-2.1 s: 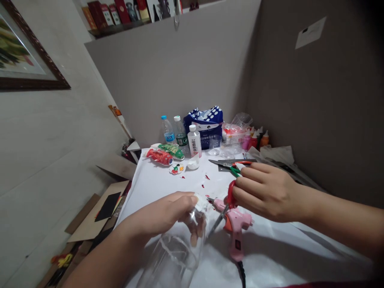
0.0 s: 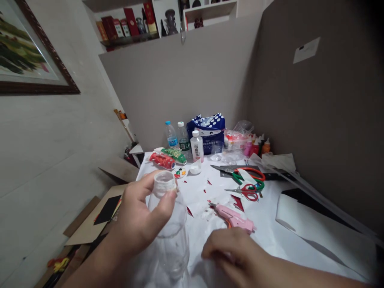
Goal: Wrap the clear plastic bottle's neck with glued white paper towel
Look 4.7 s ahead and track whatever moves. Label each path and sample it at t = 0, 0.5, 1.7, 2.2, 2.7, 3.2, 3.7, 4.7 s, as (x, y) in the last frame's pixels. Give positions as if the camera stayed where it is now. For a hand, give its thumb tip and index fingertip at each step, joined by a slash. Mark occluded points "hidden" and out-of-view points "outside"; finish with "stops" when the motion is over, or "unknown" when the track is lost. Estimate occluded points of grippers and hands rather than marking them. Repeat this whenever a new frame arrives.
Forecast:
clear plastic bottle with paper-wrapped neck: (170, 228) (190, 223) (148, 206) (193, 195) (182, 189) (177, 187) (177, 185) (176, 183)
pink hot glue gun: (235, 219) (235, 219) (248, 199) (266, 173) (256, 186) (247, 198) (246, 200) hidden
left hand: (173, 189)/(175, 191) (203, 219)/(200, 198) (144, 177)/(145, 168) (201, 197)/(200, 182) (201, 190)/(196, 180) (205, 188)/(196, 180) stops
right hand: (212, 256)/(200, 257) (184, 242)/(179, 203) (242, 214)/(239, 212) (254, 192)/(247, 195) unknown

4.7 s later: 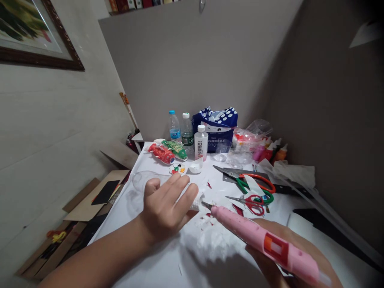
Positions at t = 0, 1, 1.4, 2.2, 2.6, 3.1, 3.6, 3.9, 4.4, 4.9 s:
clear plastic bottle with paper-wrapped neck: (168, 194) (168, 190) (170, 191) (195, 233) (200, 244) (201, 244) (194, 241) (192, 239) (199, 242) (192, 246)
pink hot glue gun: hidden (263, 244) (288, 214) (234, 241) stops
left hand: (207, 208)/(195, 190) (205, 208)/(196, 190) (203, 204)/(196, 190) (214, 237)/(216, 221) (215, 250)/(220, 233) (221, 259)/(224, 241) (219, 262)/(225, 256) (215, 260)/(223, 254) (208, 254)/(228, 236) (212, 268)/(237, 245)

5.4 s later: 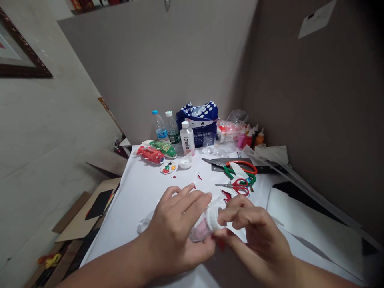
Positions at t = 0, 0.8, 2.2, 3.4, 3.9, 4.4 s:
clear plastic bottle with paper-wrapped neck: (186, 226) (153, 202) (154, 191) (150, 184) stops
pink hot glue gun: (203, 228) (212, 227) (240, 219) hidden hidden (241, 218)
left hand: (210, 230)/(215, 201) (175, 200)/(166, 178) (185, 203)/(176, 181) (187, 200)/(177, 181) (186, 200)/(177, 180) (183, 199)/(173, 179)
right hand: (226, 228)/(234, 233) (216, 239)/(231, 233) (237, 238)/(213, 208) unknown

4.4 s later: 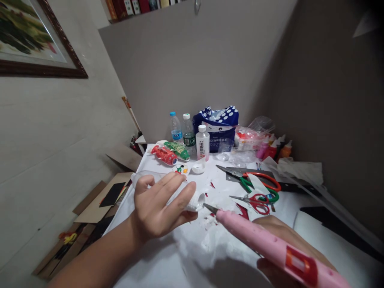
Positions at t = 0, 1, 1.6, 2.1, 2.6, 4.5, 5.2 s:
clear plastic bottle with paper-wrapped neck: (167, 189) (197, 246) (198, 264) (202, 258) (192, 241) (194, 250) (195, 243)
pink hot glue gun: (273, 248) (234, 240) stops
left hand: (202, 210)/(192, 187) (213, 258)/(219, 226) (210, 273)/(223, 245) (215, 274)/(222, 239) (222, 271)/(220, 233) outside/(227, 246) (229, 262)/(231, 222)
right hand: (270, 269)/(241, 222) outside outside outside unknown

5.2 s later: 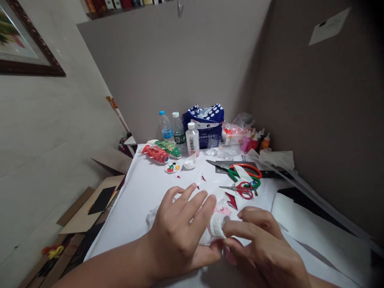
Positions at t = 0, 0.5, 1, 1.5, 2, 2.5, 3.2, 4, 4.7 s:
clear plastic bottle with paper-wrapped neck: (187, 224) (193, 209) (173, 198) (161, 195) (162, 189) (155, 192) stops
pink hot glue gun: (226, 212) (226, 212) (216, 218) (229, 193) (244, 211) (236, 209) (234, 209) (235, 210) (238, 211)
left hand: (216, 236)/(217, 202) (211, 215)/(204, 192) (189, 194)/(184, 178) (178, 190)/(174, 175) (185, 186)/(188, 175) (190, 189)/(189, 178) (189, 190)/(189, 181) (189, 191)/(189, 182) (186, 191)/(188, 181)
right hand: (235, 237)/(229, 253) (244, 223)/(245, 214) (223, 241)/(229, 244) (227, 211)/(223, 215) (235, 220)/(220, 198) (229, 220)/(211, 197) (228, 220)/(214, 208) (228, 219)/(212, 202) (233, 225)/(218, 208)

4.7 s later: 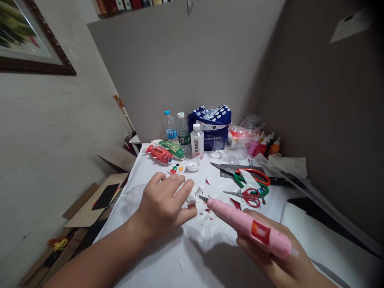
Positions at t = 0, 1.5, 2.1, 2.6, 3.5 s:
clear plastic bottle with paper-wrapped neck: (159, 197) (191, 235) (191, 245) (176, 239) (165, 237)
pink hot glue gun: (247, 226) (220, 224) stops
left hand: (190, 197)/(192, 186) (196, 237)/(203, 229) (197, 250)/(206, 242) (200, 253)/(205, 247) (202, 254)/(206, 243)
right hand: (241, 239)/(225, 219) (234, 267)/(214, 247) (236, 265)/(214, 252) (228, 263)/(215, 252) (232, 250)/(235, 260)

